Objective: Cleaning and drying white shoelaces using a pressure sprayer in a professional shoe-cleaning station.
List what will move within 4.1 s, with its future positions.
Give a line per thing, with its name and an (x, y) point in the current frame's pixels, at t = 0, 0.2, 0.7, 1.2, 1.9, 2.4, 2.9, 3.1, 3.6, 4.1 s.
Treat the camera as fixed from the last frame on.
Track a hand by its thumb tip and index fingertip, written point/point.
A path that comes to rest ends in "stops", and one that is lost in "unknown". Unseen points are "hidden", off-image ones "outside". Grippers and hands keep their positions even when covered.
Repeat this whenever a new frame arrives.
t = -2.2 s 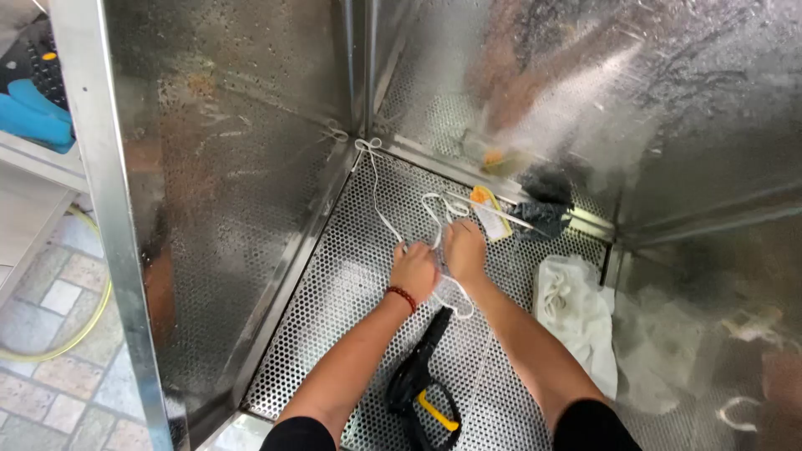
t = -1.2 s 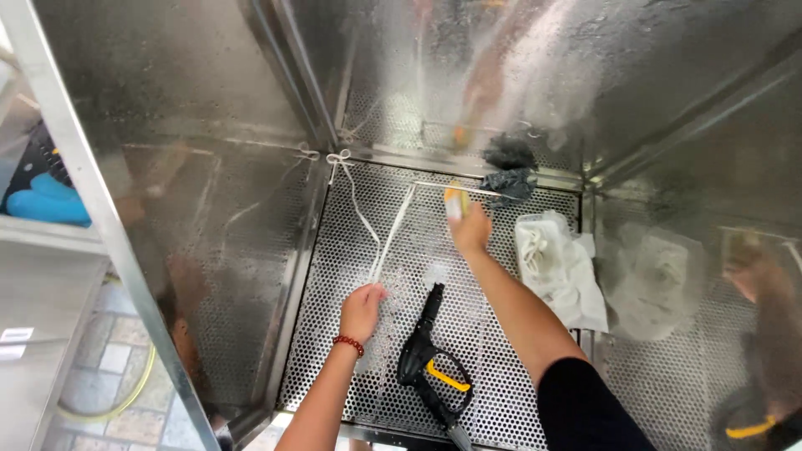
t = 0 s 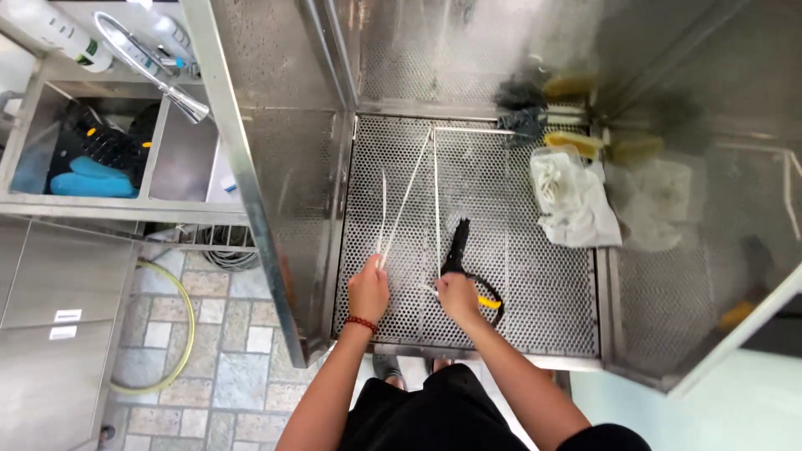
white shoelace: (407, 200) (407, 210) (405, 254) (423, 297) (434, 307) (432, 301) (428, 311) (429, 310) (428, 306) (435, 295)
black and yellow pressure spray gun: (461, 273) (461, 273) (461, 273) (461, 273) (461, 273) (461, 273) (461, 273) (461, 273) (461, 273) (473, 299)
left hand: (384, 271)/(380, 258) (374, 290)/(374, 286) (375, 356)/(376, 351) (405, 414)/(410, 412) (428, 420)/(428, 414) (433, 429)/(428, 425) (430, 434)/(429, 427) (430, 434)/(428, 430) (429, 431)/(427, 430) (434, 439)/(430, 438)
right hand: (436, 279)/(438, 287) (429, 322)/(432, 322) (421, 392)/(416, 393) (456, 440)/(445, 434) (453, 435)/(445, 427) (436, 428)/(433, 428) (434, 431)/(430, 430) (435, 429)/(430, 429) (435, 443)/(437, 431) (481, 361)/(492, 321)

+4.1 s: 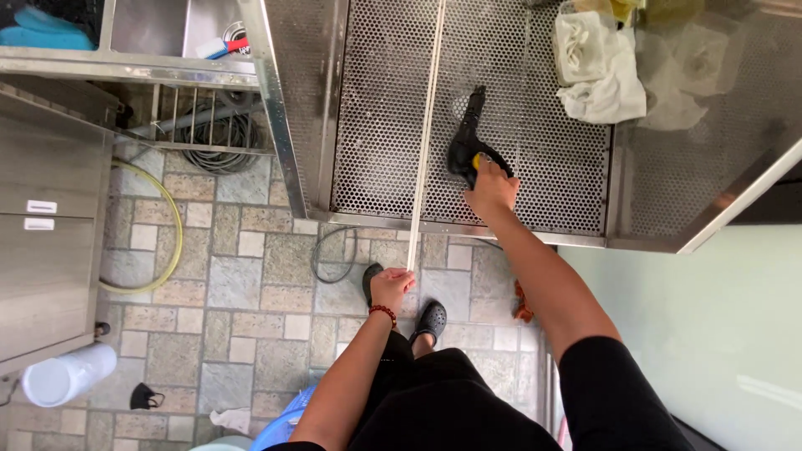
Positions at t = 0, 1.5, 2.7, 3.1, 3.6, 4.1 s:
white shoelace: (427, 132) (434, 140) (434, 149) (436, 148) (428, 144) (423, 144)
black and yellow pressure spray gun: (469, 149) (489, 301) (479, 246) (479, 245) (499, 242) (490, 240)
left hand: (412, 272)/(408, 272) (430, 268)/(427, 268) (431, 272)/(428, 272) (431, 275)/(430, 275) (419, 272)/(418, 274) (413, 270)/(411, 272)
right hand: (467, 196)/(485, 157) (502, 350)/(505, 338) (490, 296)/(492, 290) (491, 296)/(496, 287) (520, 296)/(521, 276) (521, 247)/(514, 244)

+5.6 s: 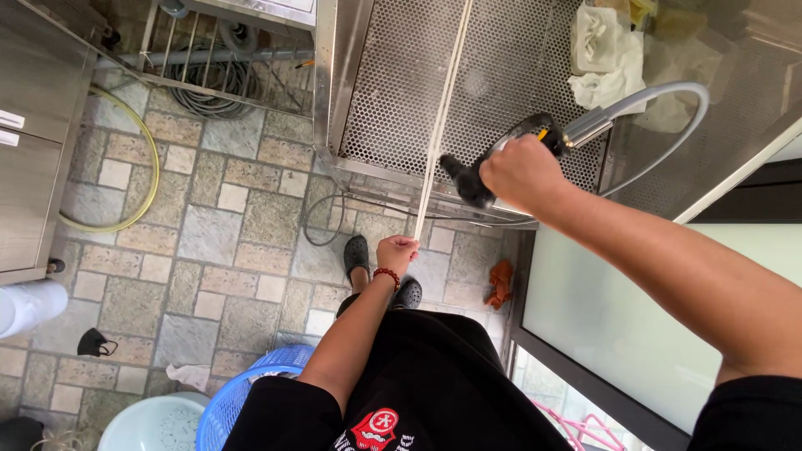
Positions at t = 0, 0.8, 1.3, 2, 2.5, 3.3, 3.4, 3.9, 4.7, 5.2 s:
black and yellow pressure spray gun: (480, 179) (472, 161) (477, 109) (477, 69) (478, 13) outside (482, 2) (474, 100) (502, 237) (513, 204)
left hand: (418, 242)/(416, 242) (416, 244)/(414, 244) (412, 260)/(411, 261) (400, 255)/(400, 257) (395, 253)/(396, 256) (395, 254)/(395, 257) (394, 252)/(395, 255) (406, 253)/(406, 256) (421, 247)/(419, 246) (422, 250)/(421, 250)
right hand: (502, 178)/(511, 178) (496, 154)/(504, 156) (500, 109)/(507, 115) (503, 57)/(510, 59) (502, 14)/(507, 20) outside outside (501, 91)/(507, 95) (530, 234)/(539, 236) (543, 214)/(546, 213)

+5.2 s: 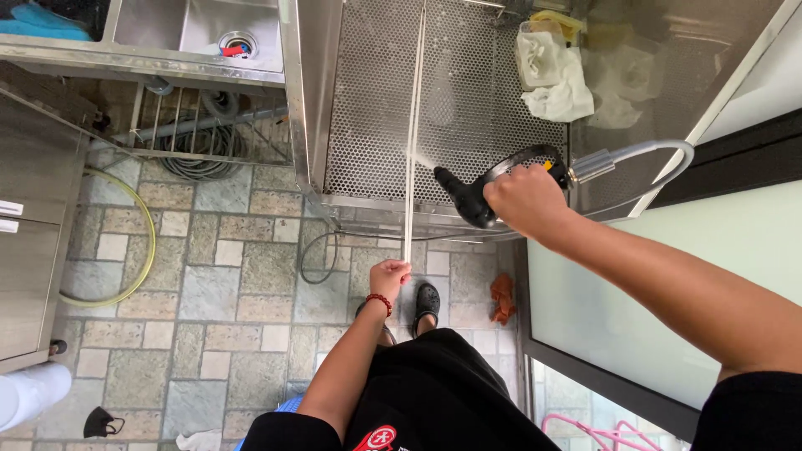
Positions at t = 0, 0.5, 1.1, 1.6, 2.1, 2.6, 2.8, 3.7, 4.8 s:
white shoelace: (414, 132) (412, 132) (411, 140) (409, 139) (426, 114) (436, 77) (451, 63) (431, 88) (433, 99)
black and yellow pressure spray gun: (479, 199) (459, 167) (441, 87) (444, 77) (518, 152) (514, 184) (513, 178) (512, 189) (479, 198)
left hand: (409, 265)/(409, 265) (409, 267)/(408, 267) (399, 278)/(399, 278) (396, 276)/(396, 275) (416, 235)/(415, 235) (419, 186)/(419, 184) (433, 154)/(432, 152) (410, 87)/(401, 88) outside
right hand: (505, 203)/(508, 202) (479, 170)/(484, 171) (456, 86)/(460, 81) (469, 80)/(470, 79) (547, 184)/(548, 165) (548, 209)/(553, 196) (548, 203)/(552, 184) (537, 198)/(545, 181) (463, 12)/(470, 0)

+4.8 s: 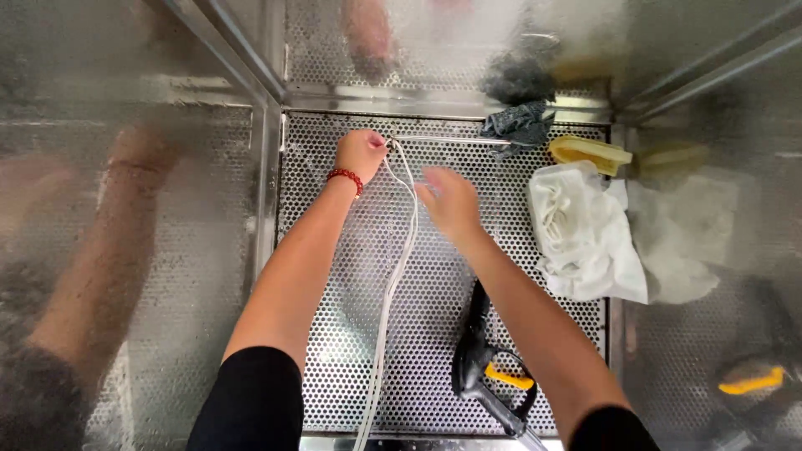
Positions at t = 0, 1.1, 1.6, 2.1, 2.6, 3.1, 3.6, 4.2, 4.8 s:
white shoelace: (399, 269) (378, 283) (380, 279) (377, 282) (374, 302) (384, 302) (391, 317) (380, 407) outside
left hand: (382, 148)/(382, 147) (365, 147)/(365, 137) (381, 160)/(380, 151) (372, 176)/(371, 179) (368, 240)/(363, 226) (379, 291)/(384, 284) (373, 392)/(382, 387) outside outside
right hand: (415, 188)/(425, 171) (409, 159)/(407, 145) (401, 174)/(400, 172) (398, 201)/(402, 206) (414, 266)/(420, 251) (403, 320)/(403, 315) (400, 416)/(403, 420) outside outside

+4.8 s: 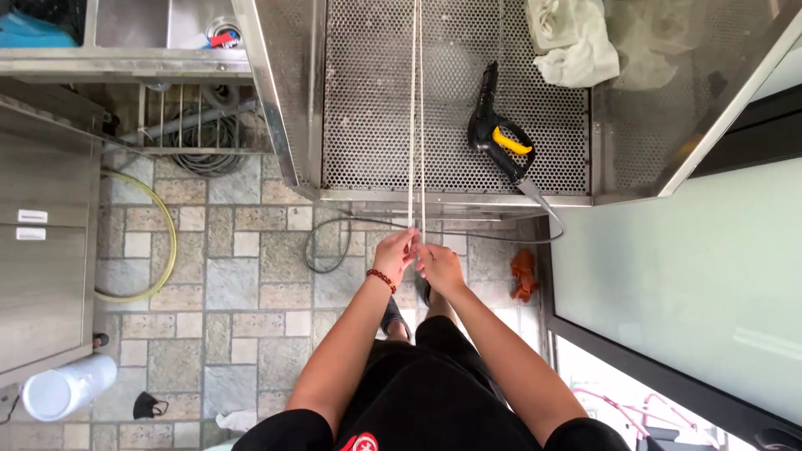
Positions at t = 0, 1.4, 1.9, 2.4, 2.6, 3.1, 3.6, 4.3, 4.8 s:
white shoelace: (417, 125) (436, 112) (453, 125) (451, 128) (455, 124) (452, 88) (450, 101) (441, 124) (443, 121)
black and yellow pressure spray gun: (491, 128) (500, 178) (510, 270) (506, 278) (519, 264) (514, 250) (503, 250) (493, 156) (494, 128)
left hand: (410, 230)/(417, 236) (438, 235)/(442, 238) (457, 234)/(458, 241) (457, 233)/(459, 238) (457, 235)/(459, 241) (452, 202)/(454, 205) (451, 234)/(452, 245) (450, 243)/(453, 248) (449, 247)/(450, 247)
right hand: (423, 247)/(417, 255) (535, 205)/(538, 182) (540, 301)/(541, 292) (531, 313)/(533, 308) (533, 305)/(537, 292) (543, 292)/(543, 277) (533, 292)/(533, 284) (504, 186)/(504, 192) (502, 157)/(504, 162)

